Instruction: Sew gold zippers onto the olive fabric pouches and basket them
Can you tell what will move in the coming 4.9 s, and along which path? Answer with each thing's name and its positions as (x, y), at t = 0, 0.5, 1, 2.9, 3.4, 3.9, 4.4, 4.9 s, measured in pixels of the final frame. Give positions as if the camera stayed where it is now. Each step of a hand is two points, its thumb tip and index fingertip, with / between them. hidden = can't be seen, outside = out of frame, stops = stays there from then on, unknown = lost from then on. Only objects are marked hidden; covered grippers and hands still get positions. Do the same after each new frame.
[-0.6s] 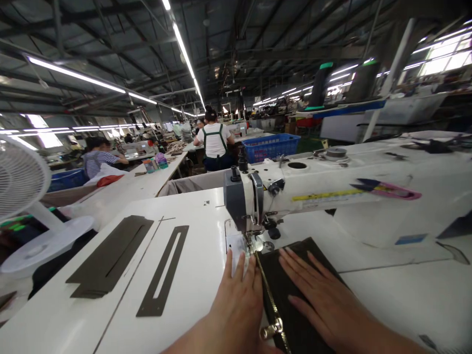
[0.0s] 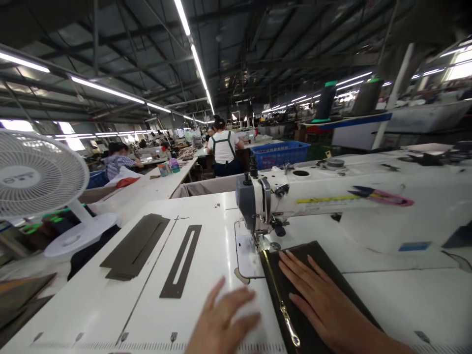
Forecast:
olive fabric pouch with gold zipper: (313, 300) (313, 294) (312, 288) (317, 273) (317, 277) (316, 279) (307, 271) (302, 259)
slotted olive zipper frame strip: (182, 260) hidden hidden (267, 266) (267, 268) (271, 276) (271, 275) (268, 265)

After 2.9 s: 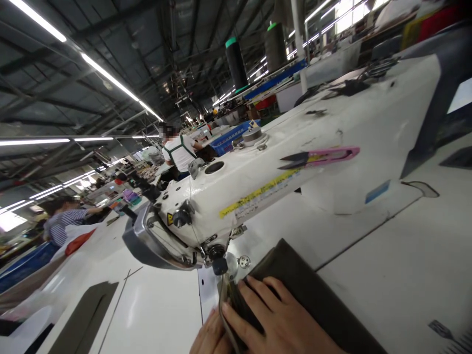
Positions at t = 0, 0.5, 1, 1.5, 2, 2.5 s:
olive fabric pouch with gold zipper: (295, 300) (297, 304) (297, 309) (282, 304) (274, 280) (273, 286)
slotted olive zipper frame strip: (235, 320) (236, 323) (243, 334) (242, 331) (240, 307) (238, 313)
right hand: (232, 337)/(225, 304) (232, 338)/(225, 304) (250, 335)/(236, 303) (266, 328)/(230, 309) (260, 306)/(232, 291) (259, 307)/(229, 288)

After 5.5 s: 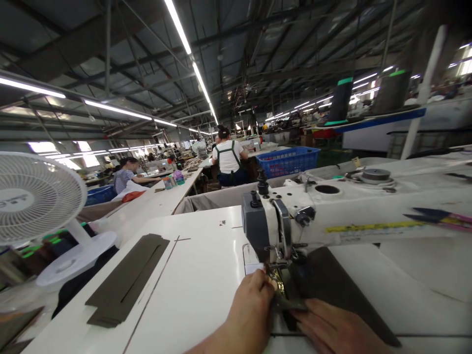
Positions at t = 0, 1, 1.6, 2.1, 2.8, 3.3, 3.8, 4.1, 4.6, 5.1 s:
olive fabric pouch with gold zipper: (328, 291) (320, 295) (318, 296) (320, 293) (318, 289) (329, 295) (328, 295) (330, 296) (320, 283) (317, 275)
slotted olive zipper frame strip: (286, 290) (291, 297) (293, 299) (292, 296) (289, 294) (287, 294) (287, 297) (287, 297) (284, 284) (282, 277)
left hand: (272, 302)/(281, 293) (278, 313)/(288, 301) (282, 311)/(288, 300) (282, 315)/(290, 303) (278, 318)/(292, 305) (282, 331)/(291, 323) (286, 327)/(292, 323) (285, 325)/(289, 322) (281, 303)/(284, 302) (277, 299)/(282, 294)

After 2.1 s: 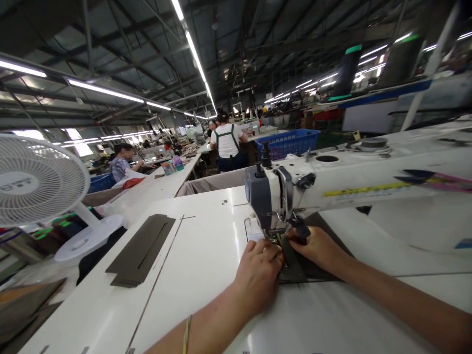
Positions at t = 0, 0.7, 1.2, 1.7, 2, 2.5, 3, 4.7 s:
olive fabric pouch with gold zipper: (312, 251) (310, 249) (320, 251) (319, 250) (321, 251) (313, 242) (310, 237) (347, 279)
slotted olive zipper frame strip: (288, 256) (285, 255) (284, 253) (283, 255) (283, 255) (281, 246) (279, 241) (322, 248)
left hand: (279, 269)/(286, 260) (276, 272)/(287, 262) (279, 279)/(286, 274) (283, 276)/(288, 274) (282, 275)/(285, 274) (278, 260)/(281, 260) (275, 258)/(279, 254) (305, 281)/(312, 283)
right hand: (289, 236)/(289, 243) (282, 230)/(289, 236) (305, 280)/(286, 272) (307, 281)/(286, 273) (307, 282)/(286, 278) (299, 266)/(281, 261) (299, 253)/(284, 246) unknown

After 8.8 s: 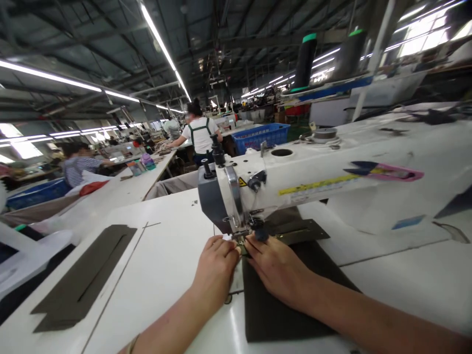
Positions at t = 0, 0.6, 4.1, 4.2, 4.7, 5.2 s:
olive fabric pouch with gold zipper: (291, 280) (294, 271) (286, 279) (282, 281) (281, 282) (284, 276)
slotted olive zipper frame strip: (284, 235) (280, 232) (250, 285) (250, 285) (252, 284) (253, 287)
left hand: (238, 254)/(243, 257) (237, 251)/(236, 256) (239, 293)/(244, 282) (239, 300)/(245, 281) (246, 299)/(250, 274) (234, 281)/(249, 270)
right hand: (249, 257)/(240, 246) (250, 252)/(238, 243) (298, 232)/(289, 231) (292, 223)/(288, 229) (274, 237)/(270, 238) (255, 266)/(241, 251)

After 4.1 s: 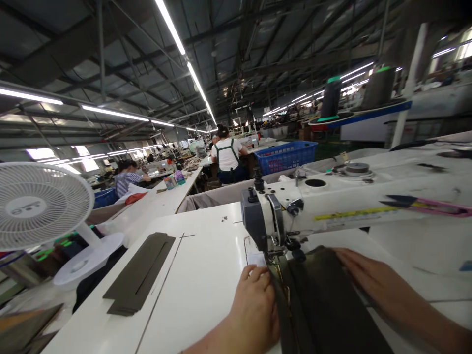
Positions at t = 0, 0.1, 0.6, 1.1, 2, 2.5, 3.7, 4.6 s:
olive fabric pouch with gold zipper: (328, 305) (324, 307) (323, 307) (326, 301) (323, 300) (327, 299) (315, 281) (316, 282)
slotted olive zipper frame strip: (289, 305) (288, 305) (291, 304) (292, 307) (292, 308) (296, 310) (287, 289) (290, 292)
left hand: (278, 310)/(282, 301) (279, 317)/(283, 299) (286, 317)/(288, 293) (273, 296)/(288, 289) (272, 289)/(285, 280) (286, 308)/(292, 305) (282, 297)/(286, 280) (281, 299)/(286, 285)
right hand: (339, 257)/(328, 256) (331, 248)/(327, 254) (312, 260)/(307, 260) (294, 286)/(278, 269) (287, 277)/(273, 269) (295, 293)/(279, 277) (283, 262)/(285, 271) unknown

